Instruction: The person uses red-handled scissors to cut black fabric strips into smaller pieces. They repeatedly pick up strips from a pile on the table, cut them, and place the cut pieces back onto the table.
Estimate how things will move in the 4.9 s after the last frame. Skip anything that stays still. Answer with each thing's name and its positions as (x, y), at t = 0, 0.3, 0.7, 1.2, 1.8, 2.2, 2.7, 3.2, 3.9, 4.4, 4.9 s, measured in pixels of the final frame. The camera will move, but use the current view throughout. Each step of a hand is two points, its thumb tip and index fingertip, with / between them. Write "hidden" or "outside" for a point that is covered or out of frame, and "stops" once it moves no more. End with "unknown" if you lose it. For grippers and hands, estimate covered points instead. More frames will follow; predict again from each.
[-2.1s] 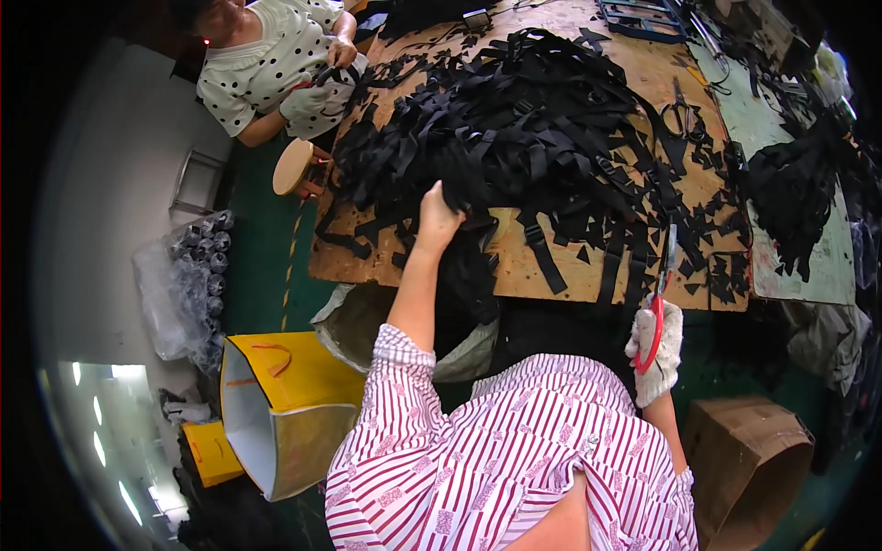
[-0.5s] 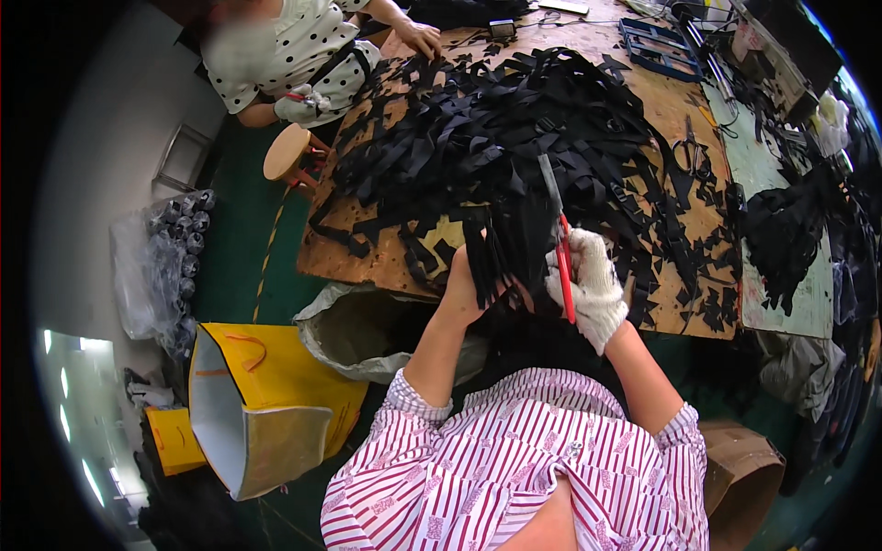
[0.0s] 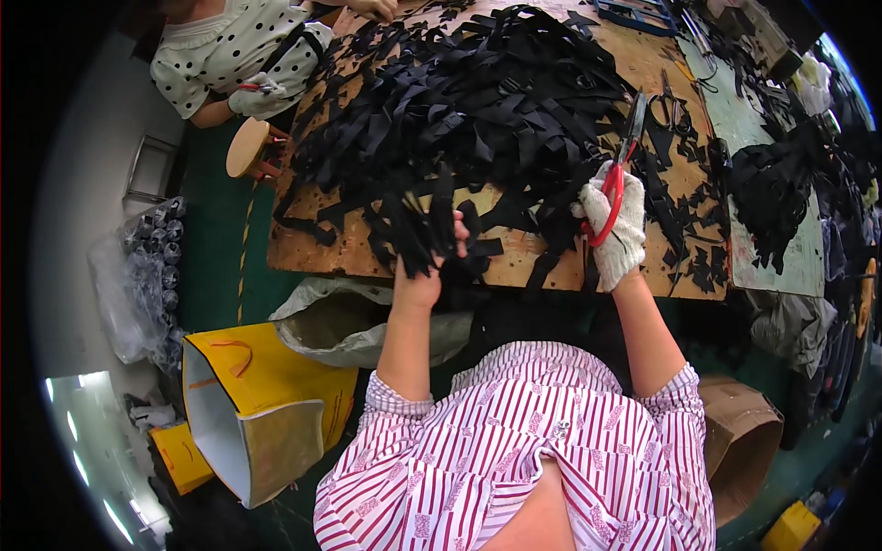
red-handled scissors: (619, 165) (569, 175) (584, 181) (544, 201) (546, 231) (564, 230) (572, 195) (691, 180) (608, 209) (582, 275) (574, 272)
bundle of black fabric strips: (422, 227) (478, 222) (470, 220) (461, 224) (465, 227) (468, 215) (485, 224) (343, 242) (504, 239) (487, 228) (503, 234)
left hand: (451, 236)/(456, 213) (502, 244)/(497, 216) (490, 243)/(494, 224) (487, 240)/(488, 224) (489, 240)/(504, 234) (494, 234)/(490, 220) (503, 252)/(500, 228) (369, 230)/(366, 209) (515, 265)/(523, 238) (518, 239)/(519, 234) (520, 252)/(527, 246)
right hand: (583, 191)/(600, 177) (544, 216)/(568, 188) (561, 219)/(583, 198) (533, 244)/(552, 220) (536, 266)/(559, 232) (540, 276)/(567, 242) (556, 246)/(582, 211) (658, 210)/(698, 189) (582, 257)/(611, 230) (568, 324)/(598, 276) (560, 318)/(587, 274)

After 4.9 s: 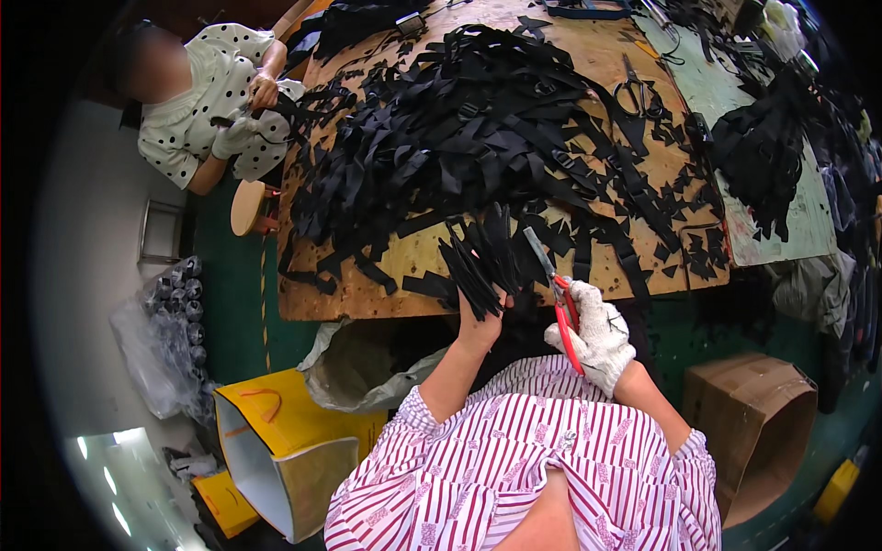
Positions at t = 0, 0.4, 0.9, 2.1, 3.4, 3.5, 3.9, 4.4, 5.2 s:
red-handled scissors: (557, 287) (559, 285) (557, 278) (563, 286) (587, 268) (578, 265) (590, 263) (675, 271) (650, 278)
bundle of black fabric strips: (481, 262) (485, 265) (491, 263) (487, 270) (504, 285) (523, 293) (533, 292) (296, 288) (482, 134)
left hand: (499, 277)/(507, 269) (499, 287)/(483, 252) (504, 297)/(480, 255) (497, 292)/(490, 247) (486, 273)/(504, 269) (499, 275)/(516, 263) (503, 271)/(520, 271) (250, 270)/(263, 264) (486, 144)/(471, 125)
right hand: (549, 334)/(572, 286) (551, 332)/(573, 290) (551, 327)/(569, 292) (555, 332)/(576, 294) (571, 308)/(586, 281) (564, 309)/(582, 277) (568, 299)/(589, 270) (651, 285)/(663, 273) (627, 299)/(641, 285)

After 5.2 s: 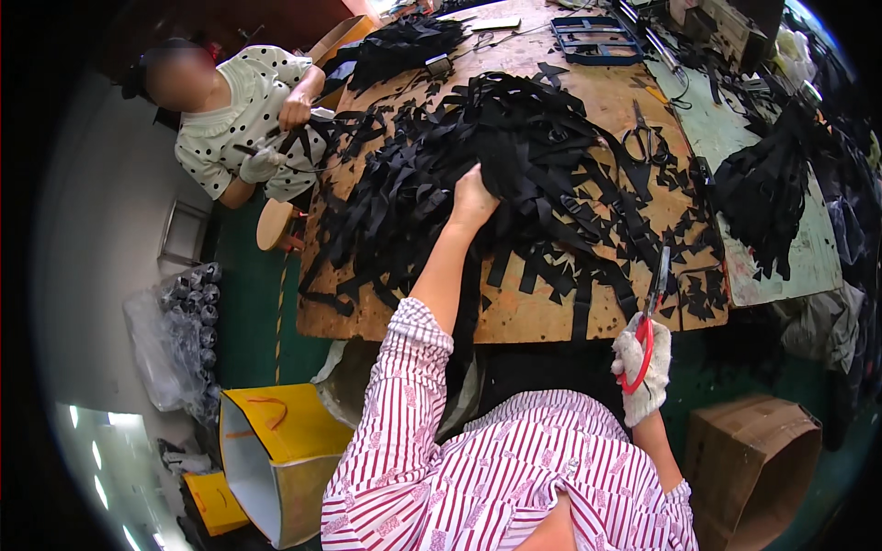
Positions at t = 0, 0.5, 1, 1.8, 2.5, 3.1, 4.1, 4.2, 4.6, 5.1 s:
red-handled scissors: (648, 317) (644, 315) (639, 320) (572, 311) (569, 307) (571, 300) (572, 302) (573, 302) (575, 303) (602, 294)
bundle of black fabric strips: (500, 176) (517, 183) (372, 142) (495, 250) (503, 260) (516, 261) (518, 266) (519, 266) (519, 268) (501, 282)
left hand: (503, 187)/(491, 168) (500, 199)/(493, 172) (405, 147)/(393, 129) (498, 281)/(484, 246) (501, 294)/(495, 262) (519, 289)/(523, 279) (521, 295)/(509, 263) (520, 298)/(510, 262) (517, 300)/(512, 262) (490, 298)/(501, 267)
right hand: (624, 336)/(639, 324) (619, 337)/(636, 325) (613, 342)/(632, 328) (559, 356)/(578, 324) (559, 336)/(563, 322) (566, 327)/(568, 315) (570, 323)/(564, 319) (569, 323)/(564, 317) (572, 319)/(566, 326) (600, 311)/(590, 311)

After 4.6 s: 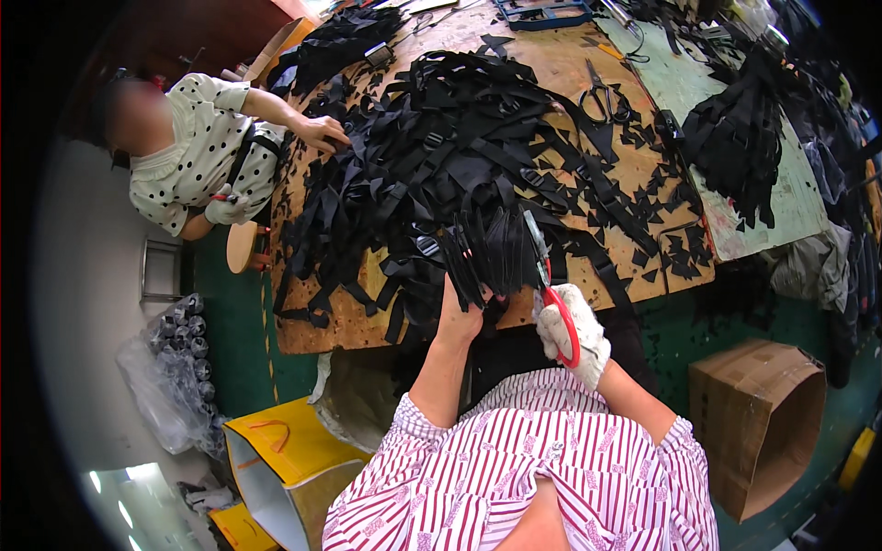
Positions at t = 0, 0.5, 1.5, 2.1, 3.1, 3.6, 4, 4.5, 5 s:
red-handled scissors: (549, 284) (577, 271) (598, 279) (578, 233) (574, 226) (569, 259) (545, 288) (543, 283) (547, 280)
bundle of black fabric strips: (485, 255) (468, 272) (508, 164) (380, 192) (518, 289) (453, 267) (443, 257) (461, 262) (475, 269)
left hand: (488, 287)/(477, 249) (460, 292)/(466, 256) (483, 178)/(481, 170) (425, 210)/(415, 194) (516, 284)/(511, 264) (476, 287)/(458, 254) (476, 263)/(469, 246) (491, 270)/(481, 258) (488, 297)/(474, 259)
right hand: (547, 303)/(543, 309) (576, 290)/(566, 289) (597, 294)/(588, 294) (553, 269)/(562, 266) (548, 262)/(559, 242) (551, 313)/(572, 276) (541, 350)/(562, 291) (535, 343)/(557, 284) (541, 330)/(558, 290)

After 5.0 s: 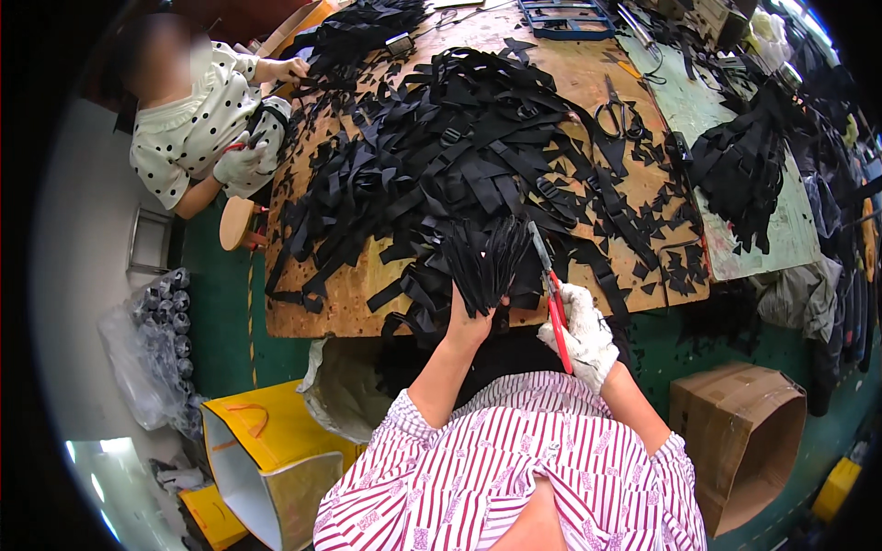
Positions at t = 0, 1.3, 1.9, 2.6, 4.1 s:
red-handled scissors: (551, 282) (612, 290) (624, 308) (623, 307) (608, 223)
bundle of black fabric strips: (482, 264) (403, 250) (246, 175) (503, 165) (458, 190)
left hand: (494, 293)/(482, 254) (420, 260)/(401, 227) (279, 181)/(275, 157) (478, 171)/(475, 163) (471, 192)/(475, 171)
right hand: (541, 331)/(560, 293) (591, 316)/(598, 304) (607, 328)/(609, 324) (609, 328)/(608, 330) (568, 265)/(596, 233)

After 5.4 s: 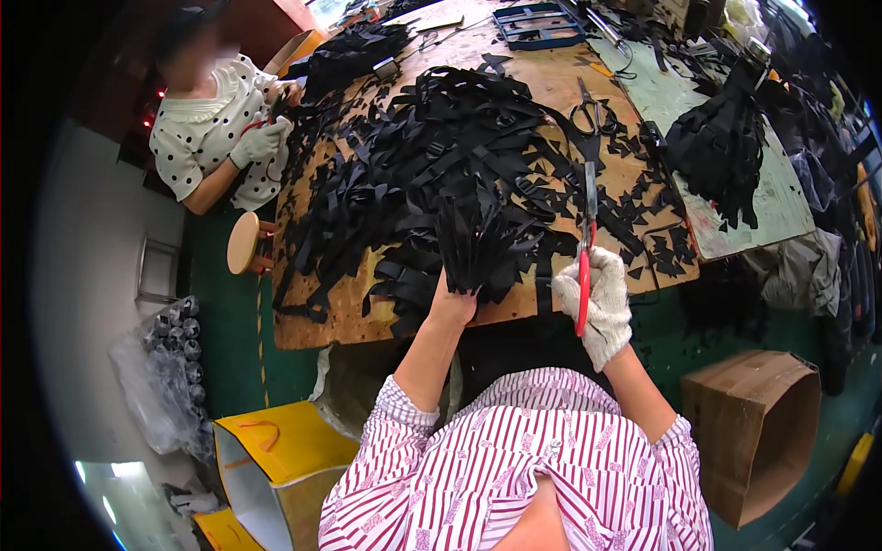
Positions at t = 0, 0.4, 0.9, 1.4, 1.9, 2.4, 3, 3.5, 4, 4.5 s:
red-handled scissors: (587, 241) (570, 223) (582, 236) (589, 228) (572, 223) (611, 212) (570, 265) (551, 291) stops
bundle of black fabric strips: (473, 245) (487, 251) (491, 250) (480, 252) (500, 253) (477, 270) (459, 247) (451, 233) (446, 236) (469, 246)
left hand: (471, 264)/(467, 232) (485, 269)/(495, 243) (527, 267)/(529, 249) (515, 264)/(516, 255) (528, 274)/(531, 259) (511, 268)/(516, 253) (464, 272)/(462, 246) (474, 243)/(473, 232) (485, 241)/(476, 232) (499, 266)/(480, 237)
right hand: (557, 283)/(584, 256) (554, 269)/(577, 236) (551, 270)/(576, 243) (558, 267)/(582, 244) (554, 263)/(572, 235) (574, 230)/(585, 227) (555, 310)/(570, 287) (544, 344)/(562, 305) (536, 350)/(556, 308) (536, 342)/(561, 298)

